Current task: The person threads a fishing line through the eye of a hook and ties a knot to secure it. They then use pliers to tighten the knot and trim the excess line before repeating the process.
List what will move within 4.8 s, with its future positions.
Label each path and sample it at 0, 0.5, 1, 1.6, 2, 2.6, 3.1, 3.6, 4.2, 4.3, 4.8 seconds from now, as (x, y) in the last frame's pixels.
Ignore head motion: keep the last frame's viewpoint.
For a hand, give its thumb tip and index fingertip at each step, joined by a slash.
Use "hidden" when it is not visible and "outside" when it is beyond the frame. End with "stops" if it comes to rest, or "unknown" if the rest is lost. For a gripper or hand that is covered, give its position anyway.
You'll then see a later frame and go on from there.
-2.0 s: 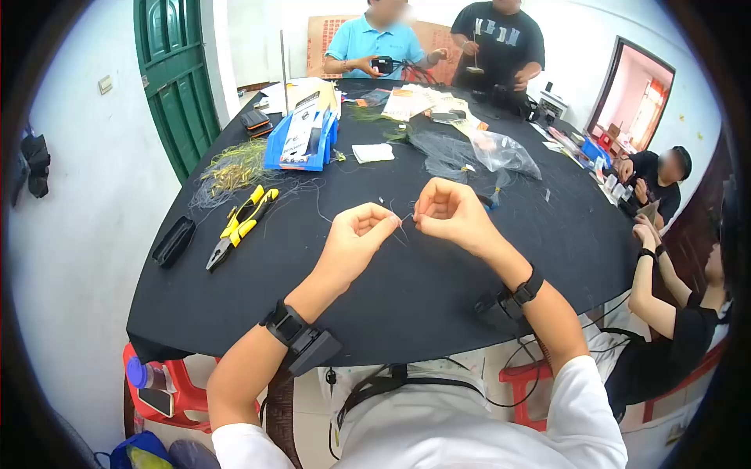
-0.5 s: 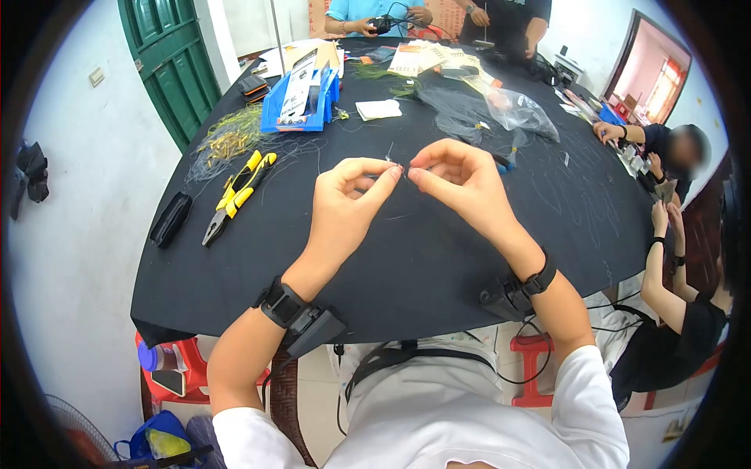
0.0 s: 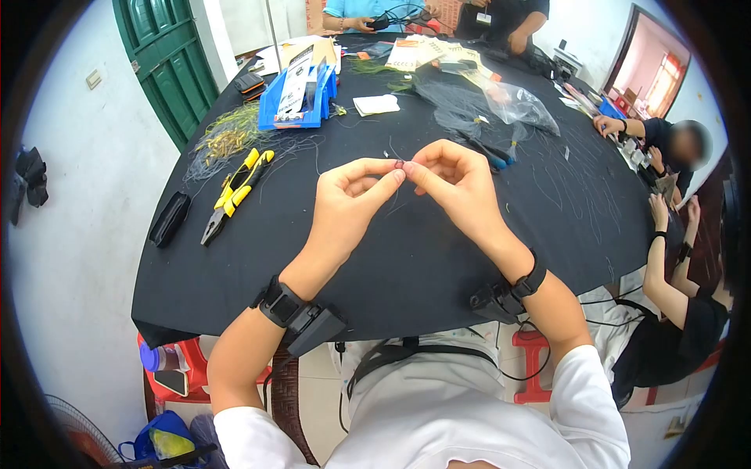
thin fishing line with hook: (400, 171) (408, 182) (404, 176) (397, 169) (380, 149) (396, 143) (429, 141) (592, 184) (570, 168) (564, 165) (552, 176)
left hand: (400, 176)/(402, 167) (396, 177)/(401, 167) (390, 166)/(397, 167) (388, 162)/(392, 158) (337, 134)/(343, 132) (342, 138)/(350, 139) (382, 169)/(385, 172) (385, 176)/(391, 175) stops
right hand: (409, 166)/(413, 168) (410, 166)/(414, 169) (420, 165)/(411, 163) (415, 182)/(404, 184) (426, 170)/(420, 168) (456, 145)/(446, 149) (477, 122)/(467, 126) (608, 160)/(606, 162) (586, 128)/(584, 130) (577, 123)/(576, 125) (552, 120)/(553, 122)

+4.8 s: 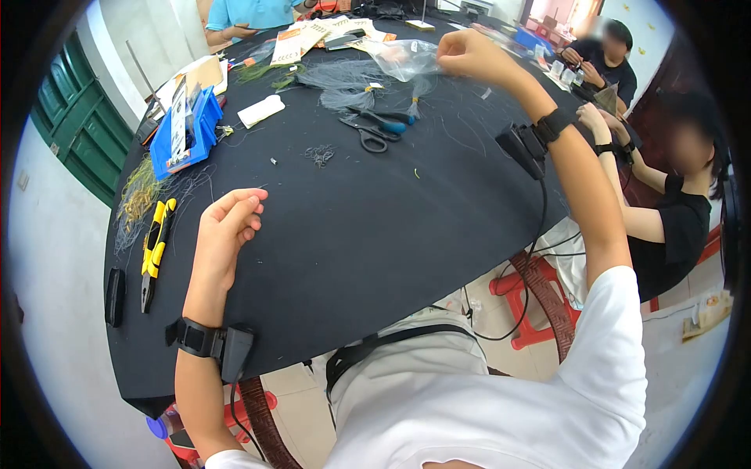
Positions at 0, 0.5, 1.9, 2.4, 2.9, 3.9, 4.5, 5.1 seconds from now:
thin fishing line with hook: (460, 123) (442, 140) (430, 147) (436, 150) (435, 153) hidden (442, 159) (442, 159)
left hand: (256, 197)/(265, 194) (258, 198)/(267, 195) (278, 210)/(288, 214) (279, 210)/(289, 215) (280, 212)/(290, 217) stops
right hand: (442, 62)/(445, 64) (477, 167)/(468, 161) (402, 83)/(397, 85) (419, 90)/(411, 88) (410, 105)/(407, 101) (373, 92)/(379, 93) (364, 68)/(368, 68) (370, 88)/(370, 86)

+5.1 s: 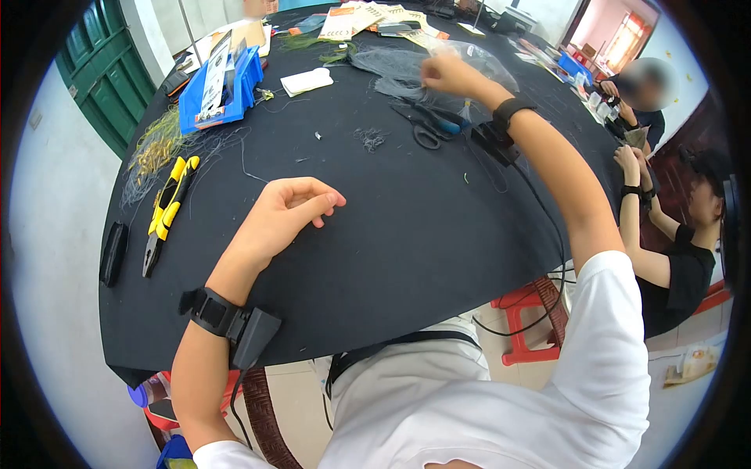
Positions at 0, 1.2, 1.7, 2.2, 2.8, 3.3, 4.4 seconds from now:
thin fishing line strand: hidden (422, 85) (415, 87) (423, 59) (435, 58) (454, 68) (571, 46)
gray fishing line bundle with white tag: (395, 72) (398, 70) (396, 70) (402, 70) (402, 70) (416, 57) (434, 91)
right hand: (428, 82)/(427, 81) (426, 86)/(429, 92) (424, 91)/(424, 95) (435, 44)/(433, 47) (448, 33)/(447, 38) (462, 59)/(459, 58) (598, 31)/outside

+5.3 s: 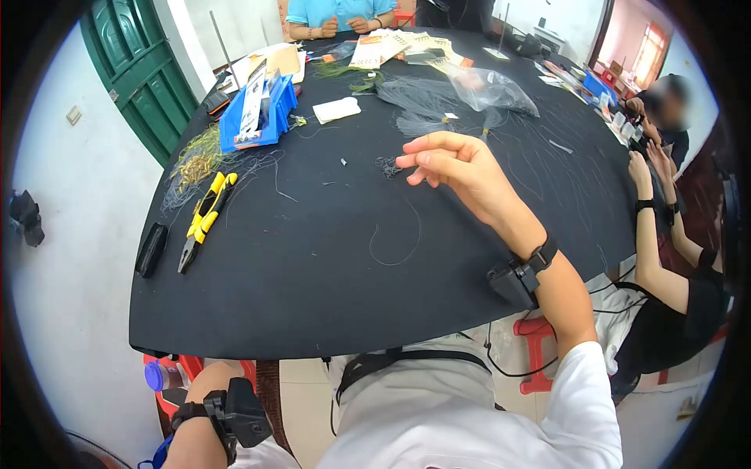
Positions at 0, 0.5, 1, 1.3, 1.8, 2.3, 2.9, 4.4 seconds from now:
thin fishing line strand: hidden hidden (424, 213) (414, 213) (389, 203) (369, 165) (360, 153) (338, 215)

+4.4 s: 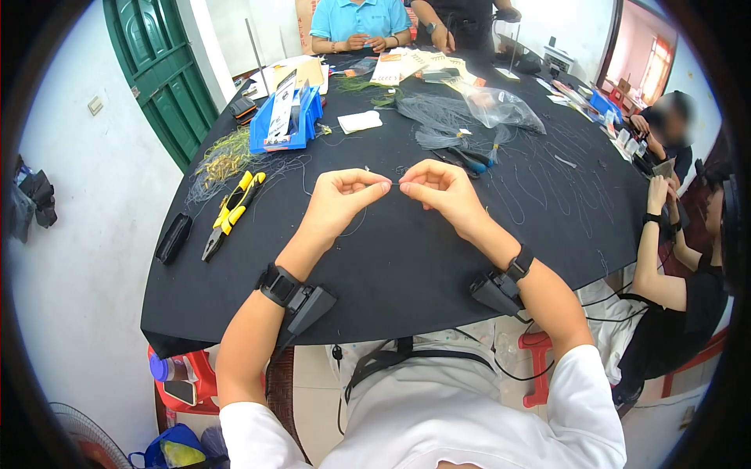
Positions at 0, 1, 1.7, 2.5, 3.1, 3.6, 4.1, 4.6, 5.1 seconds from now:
small metal fishing hook: hidden (424, 173) (388, 178) (386, 186) (390, 187) (396, 192) (387, 184) (380, 185) (387, 183)
left hand: (387, 187)/(389, 183) (368, 185)/(370, 184) (373, 181)/(377, 178) (380, 185)/(384, 185) (387, 190)/(389, 193) (388, 192)/(390, 193) (377, 185)/(380, 183) stops
right hand: (406, 188)/(404, 183) (432, 172)/(433, 168) (398, 179)/(393, 181) (391, 188)/(389, 188) (397, 186)/(395, 184) (403, 197)/(404, 192) (409, 138)/(408, 146) (384, 179)/(385, 185) (383, 107)/(371, 92)

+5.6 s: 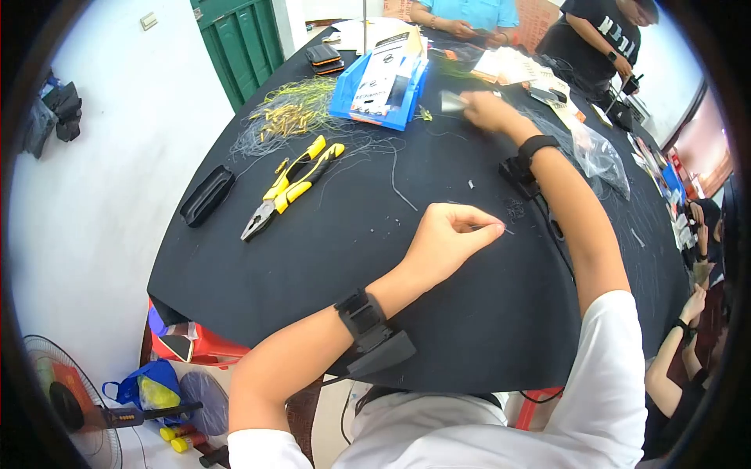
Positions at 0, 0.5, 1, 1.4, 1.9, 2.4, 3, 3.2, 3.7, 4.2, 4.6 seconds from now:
thin fishing line strand: (490, 232) (473, 240) (492, 221) stops
white tissue pack: (454, 102) (300, 98) (291, 140) stops
green fishing line bundle: (496, 104) (496, 104) (496, 104) (493, 98) (483, 94) outside (386, 38) (401, 51) stops
small yellow-green tag: (424, 115) (424, 115) (424, 115) (424, 115) (424, 115) (424, 115) (424, 115) (424, 115) (424, 115) (412, 126) (333, 107)
right hand: (470, 107)/(464, 99) (333, 108)/(319, 73) (499, 75)/(501, 77) (506, 93)/(495, 84) (488, 72)/(487, 74) outside (431, 31)/(416, 32) (482, 81)/(475, 80) (428, 129)/(419, 108) (420, 134)/(412, 126) (337, 117)/(334, 106)

